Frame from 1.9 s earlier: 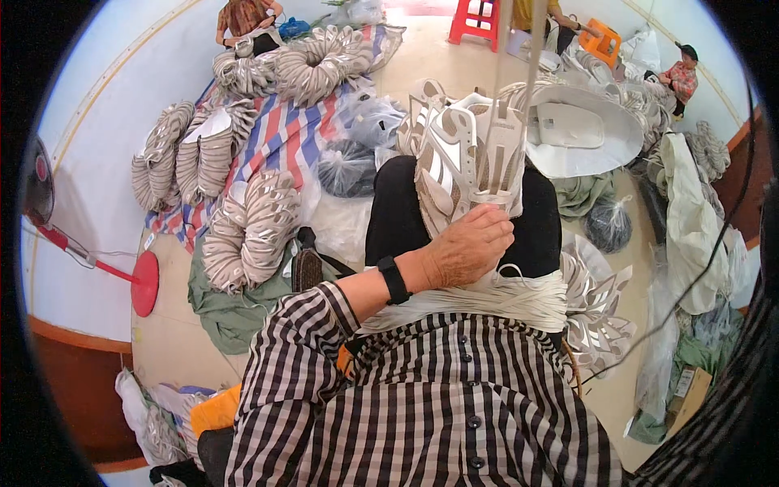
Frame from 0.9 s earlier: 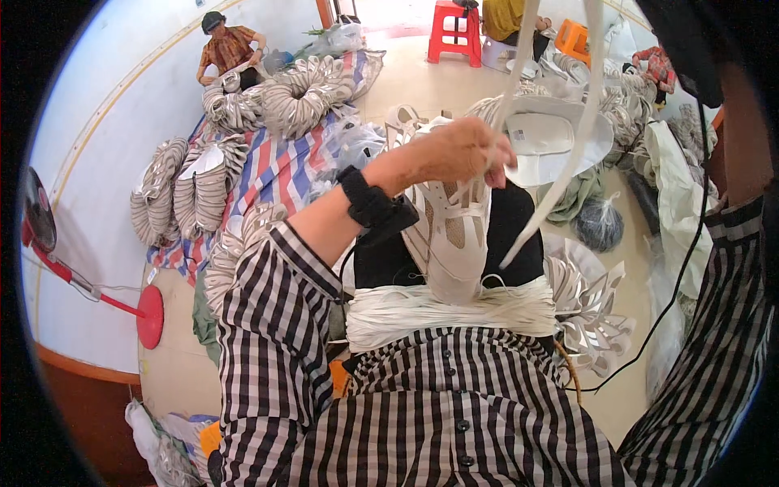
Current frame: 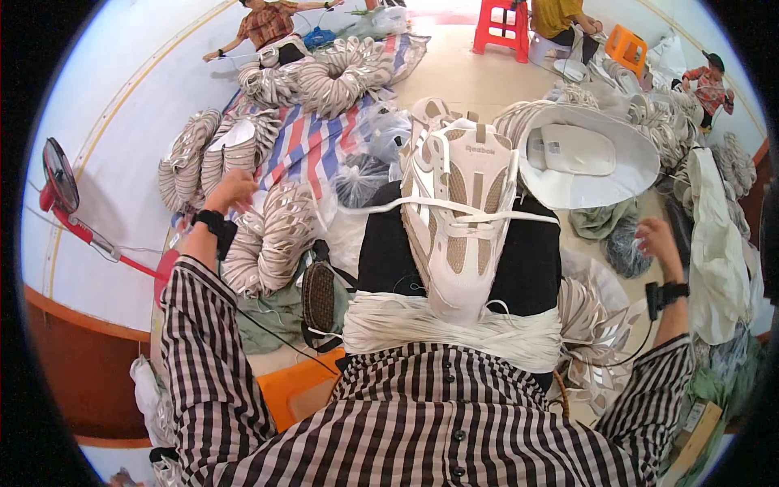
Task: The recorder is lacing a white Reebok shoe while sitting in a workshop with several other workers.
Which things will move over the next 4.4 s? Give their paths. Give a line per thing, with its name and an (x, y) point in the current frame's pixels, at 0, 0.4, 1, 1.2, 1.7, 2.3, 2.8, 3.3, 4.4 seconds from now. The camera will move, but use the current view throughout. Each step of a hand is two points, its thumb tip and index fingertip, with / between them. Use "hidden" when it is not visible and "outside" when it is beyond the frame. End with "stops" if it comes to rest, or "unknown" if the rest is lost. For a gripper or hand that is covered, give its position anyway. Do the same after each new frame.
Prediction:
white Reebok shoe upper: (467, 217) (465, 213) (456, 230) (459, 223) (457, 217) (464, 218) stops
white flat shoelace: (460, 212) (483, 216) (472, 198) (486, 204) (476, 204) (488, 209) (479, 218) (466, 220) (477, 208)
left hand: (254, 183)/(254, 189) (425, 189)/(439, 159) (444, 174)/(453, 152) (440, 175)/(453, 153) (441, 178)/(454, 154) (428, 202)/(441, 179) (439, 238)/(451, 230) (434, 215)/(436, 207) (434, 218)/(445, 195)
right hand: (644, 224)/(641, 229) (497, 252)/(495, 244) (464, 227)/(460, 215) (486, 242)/(483, 233) (459, 239)/(464, 226) (499, 226)/(499, 216) (515, 230)/(515, 220) (525, 239)/(525, 227) (564, 221)/(568, 198)

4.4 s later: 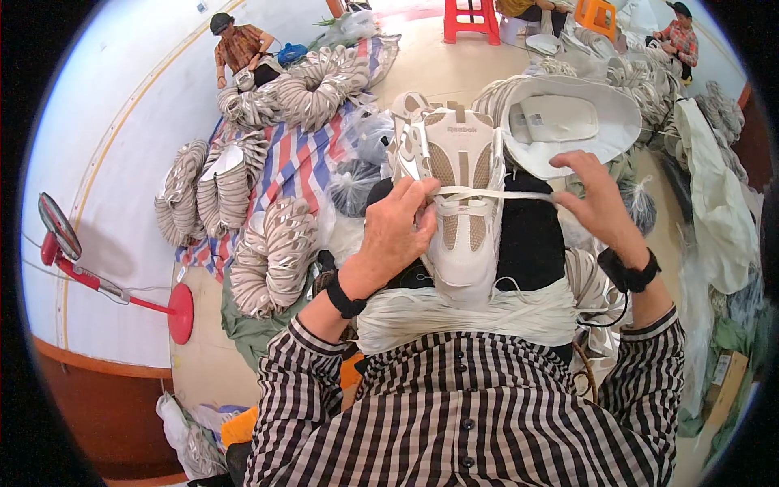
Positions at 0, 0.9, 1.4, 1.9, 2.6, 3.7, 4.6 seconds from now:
white flat shoelace: (472, 194) (466, 196) (464, 199) (459, 198) (460, 196) (449, 197) (432, 193)
left hand: (429, 208)/(435, 183) (445, 195)/(446, 187) (413, 197)/(426, 186) (387, 201)/(400, 188) (265, 154)/(263, 155) (439, 225)/(432, 207) (459, 223)/(443, 202)
right hand: (557, 191)/(558, 166) (485, 217)/(488, 206) (508, 192)/(508, 179) (527, 203)/(523, 193) (658, 173)/(654, 161) (475, 221)/(471, 210) (474, 215)/(468, 201)

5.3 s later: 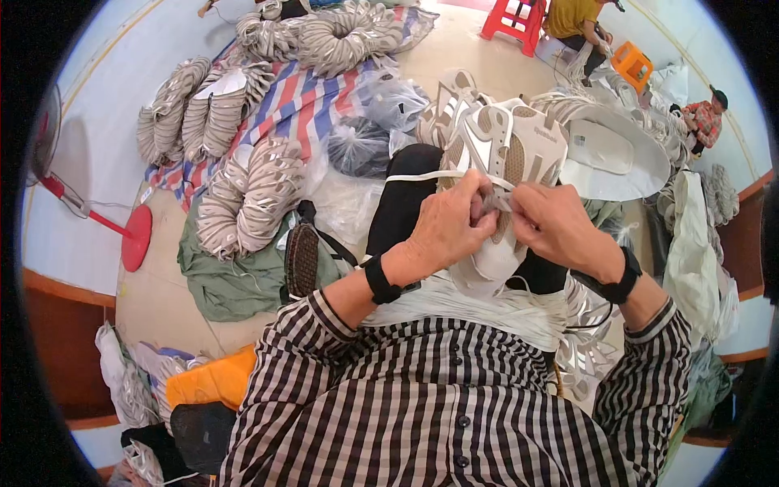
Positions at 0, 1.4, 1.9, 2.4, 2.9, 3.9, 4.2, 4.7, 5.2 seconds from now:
white flat shoelace: (494, 185) (508, 191) (510, 192) (503, 189) (510, 189) (518, 194) (502, 190) (497, 189) (509, 193)
left hand: (490, 214)/(483, 189) (406, 145)/(422, 138) (362, 126)/(379, 120) (261, 124)/(264, 118) (159, 154)/(161, 146) (110, 248)/(110, 247) (114, 266)/(115, 266) (168, 210)/(171, 200) (421, 179)/(423, 172)
right hand: (512, 216)/(518, 207) (596, 223)/(594, 218) (631, 244)/(628, 241) (660, 281)/(660, 274) (694, 353)/(695, 350) (707, 373)/(707, 367) (658, 280)/(656, 271) (544, 197)/(544, 198) (543, 200)/(545, 202)

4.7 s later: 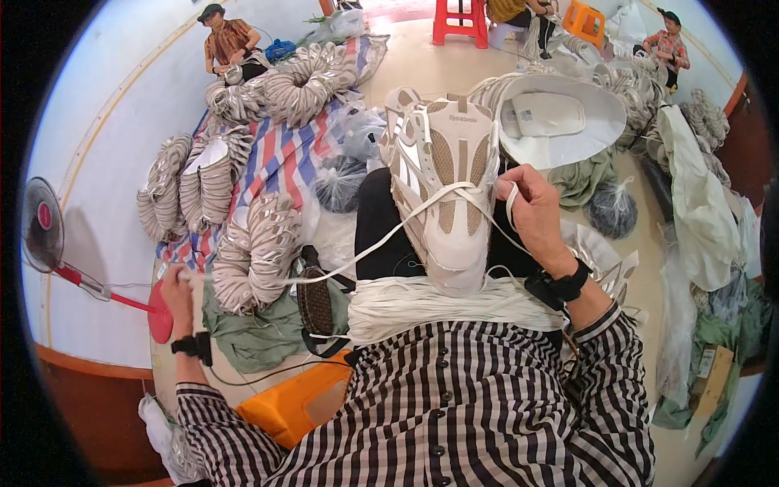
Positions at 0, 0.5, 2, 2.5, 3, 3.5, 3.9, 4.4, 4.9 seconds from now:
left hand: (181, 279)/(182, 270) (371, 202)/(373, 195) (417, 188)/(432, 163) (430, 192)/(451, 173) (403, 182)/(429, 161) (430, 183)/(435, 173) (430, 189)/(428, 186) (433, 193)/(437, 185) (441, 193)/(446, 184)
right hand: (500, 182)/(502, 183) (499, 185)/(503, 187) (493, 184)/(499, 189) (493, 184)/(502, 186) (514, 176)/(512, 166) (498, 187)/(490, 176) (498, 200)/(486, 184) (497, 198)/(485, 183) (500, 191)/(498, 186)

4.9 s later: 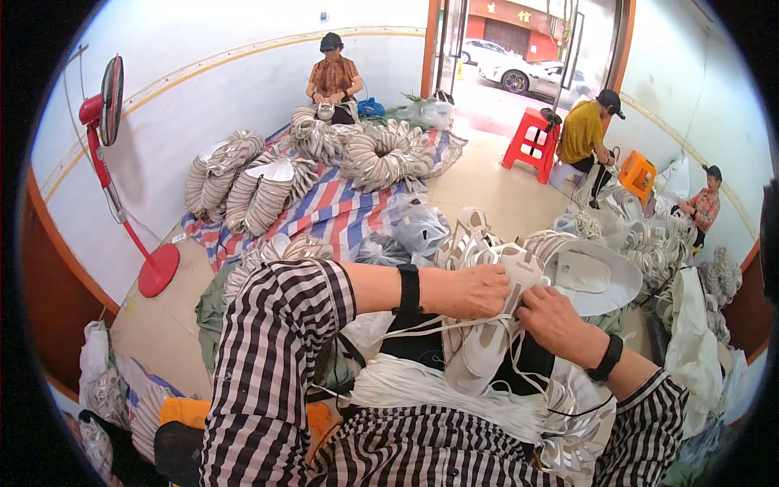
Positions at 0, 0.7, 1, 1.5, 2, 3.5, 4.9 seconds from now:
white Reebok shoe upper: (495, 319) (490, 320) (474, 313) (482, 296) (488, 300) (468, 311) (473, 310)
white flat shoelace: (499, 320) (491, 325) (475, 321) (485, 291) (487, 298) (470, 312) (476, 317)
left hand: (483, 310)/(489, 305) (473, 317)/(473, 311) (455, 319)/(452, 311) (480, 286)/(474, 281) (489, 295)/(483, 290) (455, 296)/(452, 295) outside
right hand: (527, 323)/(527, 318) (515, 320)/(519, 321) (500, 315)/(501, 310) (518, 283)/(519, 277) (523, 281)/(528, 278) (474, 254)/(474, 263) (514, 318)/(512, 314)

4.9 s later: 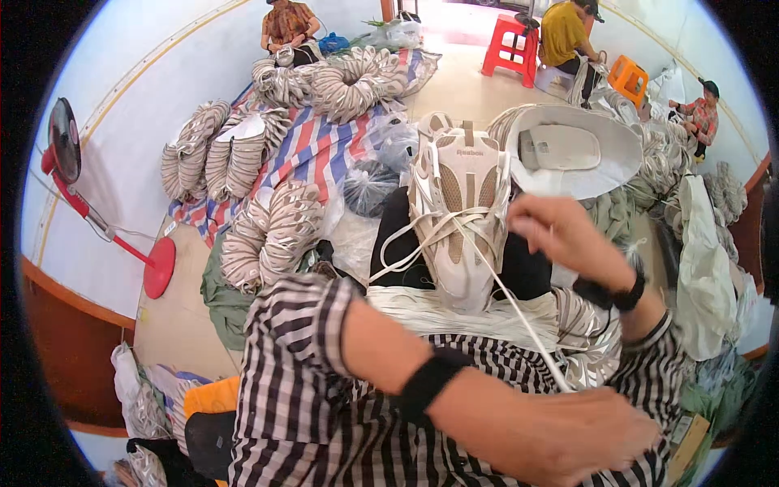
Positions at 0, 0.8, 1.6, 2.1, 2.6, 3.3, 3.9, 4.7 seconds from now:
white flat shoelace: (467, 226) (476, 217) (468, 208) (464, 207) (461, 209) (460, 207) (470, 205) (472, 208)
left hand: (593, 462)/(614, 443) (450, 214)/(449, 205) (400, 191)/(410, 184) (298, 179)/(302, 172) (270, 168)/(272, 162) (384, 195)/(387, 178) (446, 212)/(449, 206) (448, 224)/(446, 218)
right hand: (514, 224)/(511, 219) (537, 242)/(538, 243) (561, 186)/(545, 188) (514, 210)/(510, 207) (493, 219)/(498, 217) (510, 212)/(511, 204) (493, 197)/(495, 186) (491, 200)/(492, 195)

